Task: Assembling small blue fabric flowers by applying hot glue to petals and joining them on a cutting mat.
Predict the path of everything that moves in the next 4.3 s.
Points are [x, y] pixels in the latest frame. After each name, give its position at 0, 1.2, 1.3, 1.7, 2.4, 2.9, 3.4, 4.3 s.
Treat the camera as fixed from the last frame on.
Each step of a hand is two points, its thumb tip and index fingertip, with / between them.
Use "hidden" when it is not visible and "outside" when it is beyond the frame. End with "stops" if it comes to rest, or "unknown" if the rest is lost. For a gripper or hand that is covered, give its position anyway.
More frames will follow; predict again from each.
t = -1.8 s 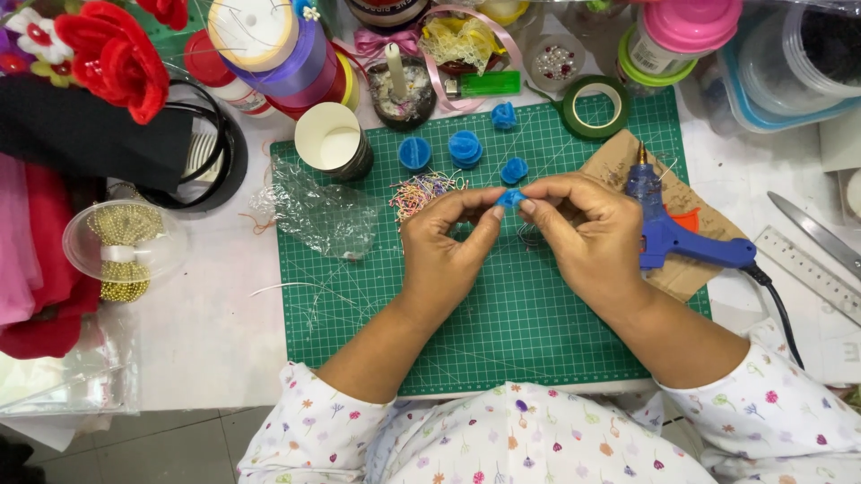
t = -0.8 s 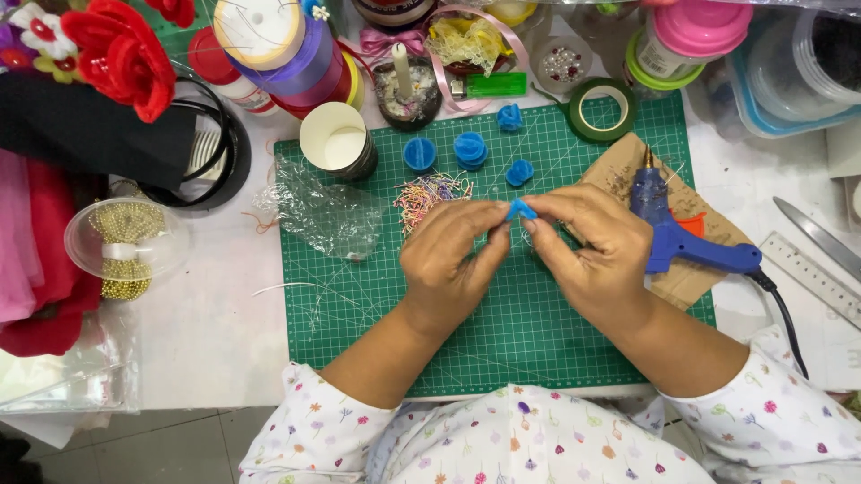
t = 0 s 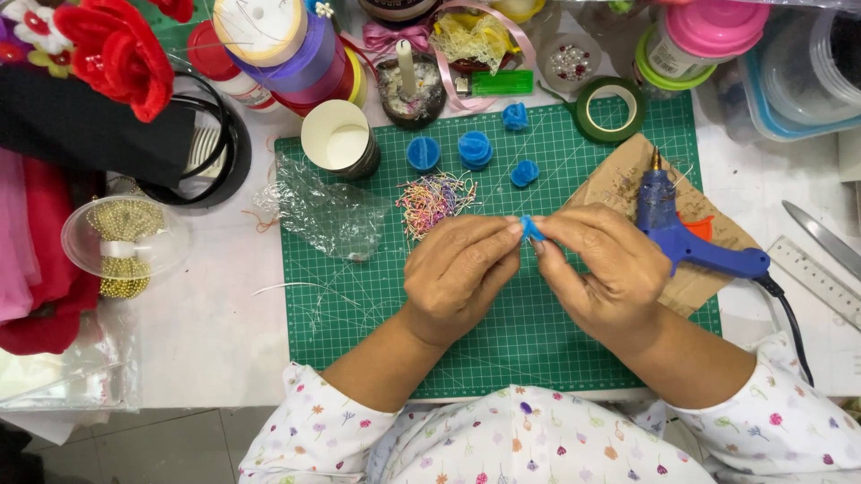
blue hot glue gun: [669, 231] [669, 231] [669, 231] [669, 231] [665, 232] [674, 230] [654, 273] [626, 271]
partly assembled blue fabric flower: [530, 227] [528, 209] [528, 209] [513, 240] [497, 232] [499, 227] [508, 224] [518, 231]
left hand: [528, 237]/[524, 229] [518, 217]/[525, 197] [517, 218]/[523, 194] [508, 232]/[500, 153] [491, 218]/[464, 139] [492, 214]/[452, 132] [499, 213]/[445, 142] [510, 222]/[469, 159]
right hand: [543, 229]/[534, 222] [538, 205]/[532, 204] [541, 204]/[533, 206] [525, 228]/[518, 231] [681, 262]/[684, 210] [704, 273]/[699, 216] [635, 294]/[641, 278] [607, 288]/[611, 276]

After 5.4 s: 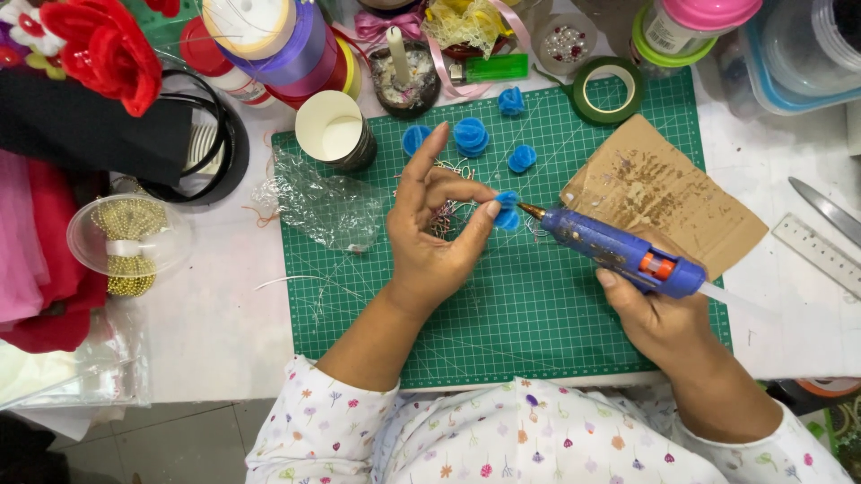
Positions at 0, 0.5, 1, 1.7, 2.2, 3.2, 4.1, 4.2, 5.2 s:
blue hot glue gun: [622, 250] [665, 208] [662, 215] stops
partly assembled blue fabric flower: [507, 211] [480, 193] [474, 189] [485, 201] [492, 204] [501, 213] stops
blue fabric petal: [522, 157] [522, 157] [522, 157] [539, 175] [541, 185] [530, 191] [523, 196] stops
left hand: [496, 200]/[441, 129] [469, 182]/[403, 122] [461, 180]/[394, 115] [477, 189]/[420, 123] [484, 193]/[427, 124] [493, 201]/[446, 129] [497, 204]/[454, 135] stops
right hand: [604, 268]/[608, 266] [697, 236]/[698, 179] [548, 155]/[528, 144] [537, 186]/[557, 180] [536, 189]/[528, 172] [535, 198]/[536, 172] [525, 202]/[533, 172] [524, 203]/[532, 173] [521, 208]/[530, 181]

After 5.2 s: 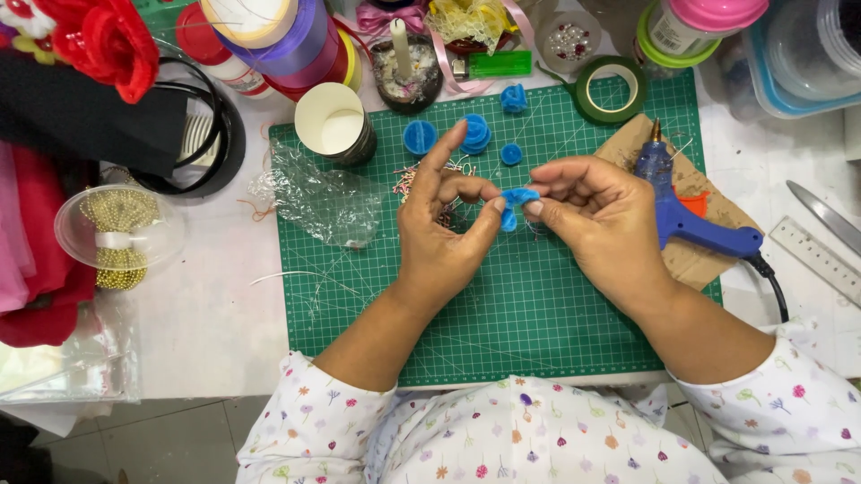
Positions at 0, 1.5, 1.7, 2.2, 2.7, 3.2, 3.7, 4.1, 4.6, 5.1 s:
blue hot glue gun: [670, 212] [670, 212] [670, 212] [670, 212] [670, 212] [670, 212] [670, 212] [670, 212] [664, 208] [686, 241]
left hand: [502, 197]/[460, 125] [503, 207]/[466, 122] [503, 208]/[466, 122] [505, 209]/[472, 127] [504, 209]/[473, 127] [496, 203]/[470, 124] [504, 227]/[502, 142] [496, 210]/[478, 133] [494, 199]/[458, 120] [500, 201]/[459, 123]
right hand: [525, 205]/[534, 178] [529, 202]/[533, 168] [532, 198]/[537, 167] [527, 200]/[533, 174] [528, 201]/[532, 175] [524, 203]/[533, 174] [517, 217]/[517, 182] [628, 171]/[621, 150] [703, 256]/[692, 187] [667, 263]/[678, 239]

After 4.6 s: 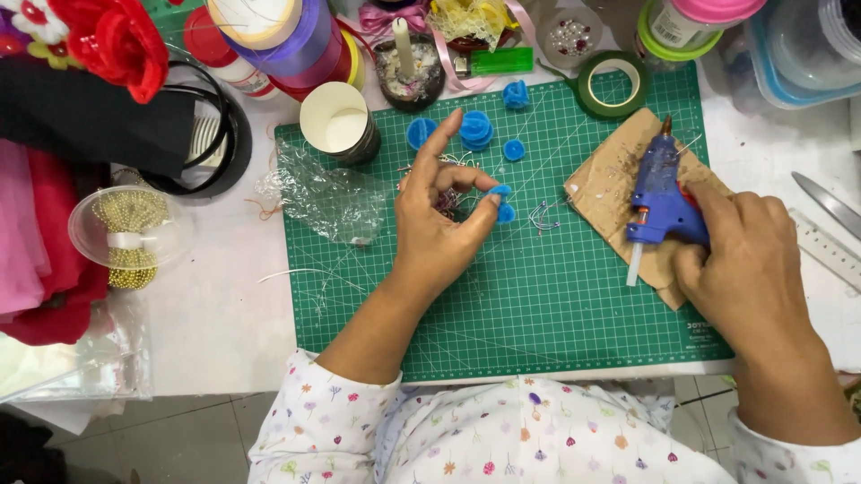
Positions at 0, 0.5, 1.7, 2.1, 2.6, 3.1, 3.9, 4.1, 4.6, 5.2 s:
blue hot glue gun: [663, 199] [685, 230] [623, 238] [624, 238] [621, 238] [605, 240] [671, 221] stops
partly assembled blue fabric flower: [502, 204] [506, 205] [511, 208] [510, 207] [510, 207] [506, 207] [485, 189] [480, 189] [486, 195] [500, 199]
blue fabric petal: [513, 149] [513, 149] [513, 149] [513, 149] [513, 149] [513, 149] [513, 149] [513, 149] [522, 163] [531, 186]
left hand: [495, 193]/[457, 115] [500, 195]/[458, 117] [506, 197]/[463, 118] [504, 195]/[461, 115] [505, 194]/[456, 115] [502, 192]/[453, 115] [477, 175]/[415, 106] [473, 183]/[412, 107] [478, 187]/[420, 107] [490, 191]/[438, 110]
right hand: [705, 247]/[693, 179] [669, 254]/[679, 231] [610, 259]/[615, 278] [611, 259]/[616, 274] [608, 260]/[614, 266] [601, 262]/[604, 243] [626, 169]/[605, 162] [526, 159]/[518, 151] [531, 162]/[519, 160] [537, 188]/[535, 162]

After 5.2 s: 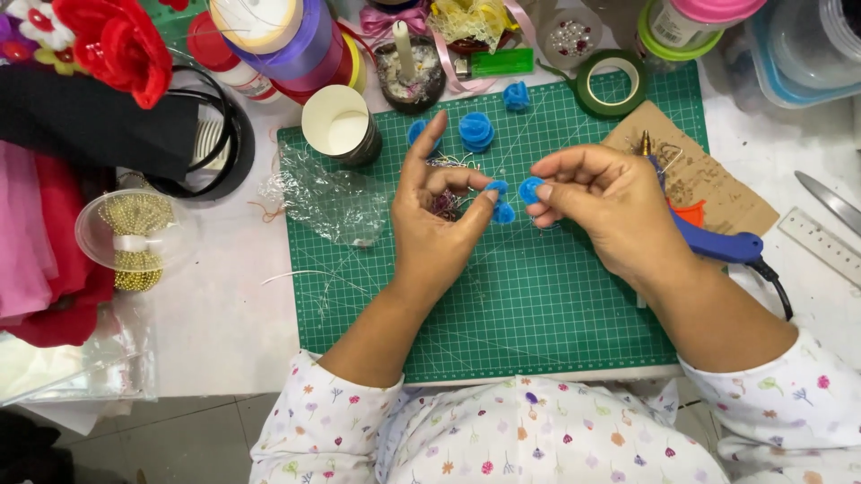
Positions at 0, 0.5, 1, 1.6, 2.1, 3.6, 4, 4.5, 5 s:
left hand: [490, 195]/[438, 115] [491, 196]/[440, 115] [493, 198]/[441, 119] [496, 202]/[453, 119] [501, 206]/[461, 123] stops

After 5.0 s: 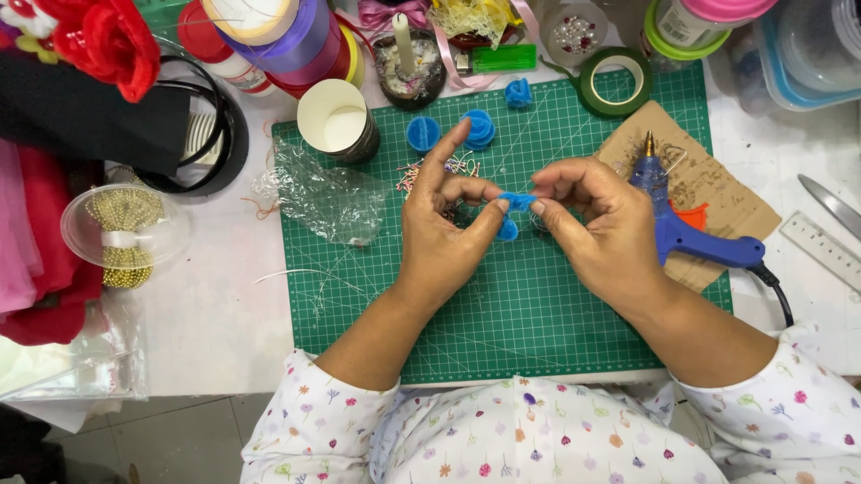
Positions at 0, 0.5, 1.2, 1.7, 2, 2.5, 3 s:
partly assembled blue fabric flower: [510, 214] [499, 196] [511, 188] [513, 199] [515, 204] [518, 209] [519, 212]
blue fabric petal: [526, 202] [513, 180] hidden hidden hidden hidden hidden
left hand: [504, 207]/[466, 122] [486, 187]/[438, 114] [496, 197]/[491, 148] [495, 194]/[502, 164] [500, 192]/[505, 177] [504, 196]/[507, 182] [511, 204]/[509, 189]

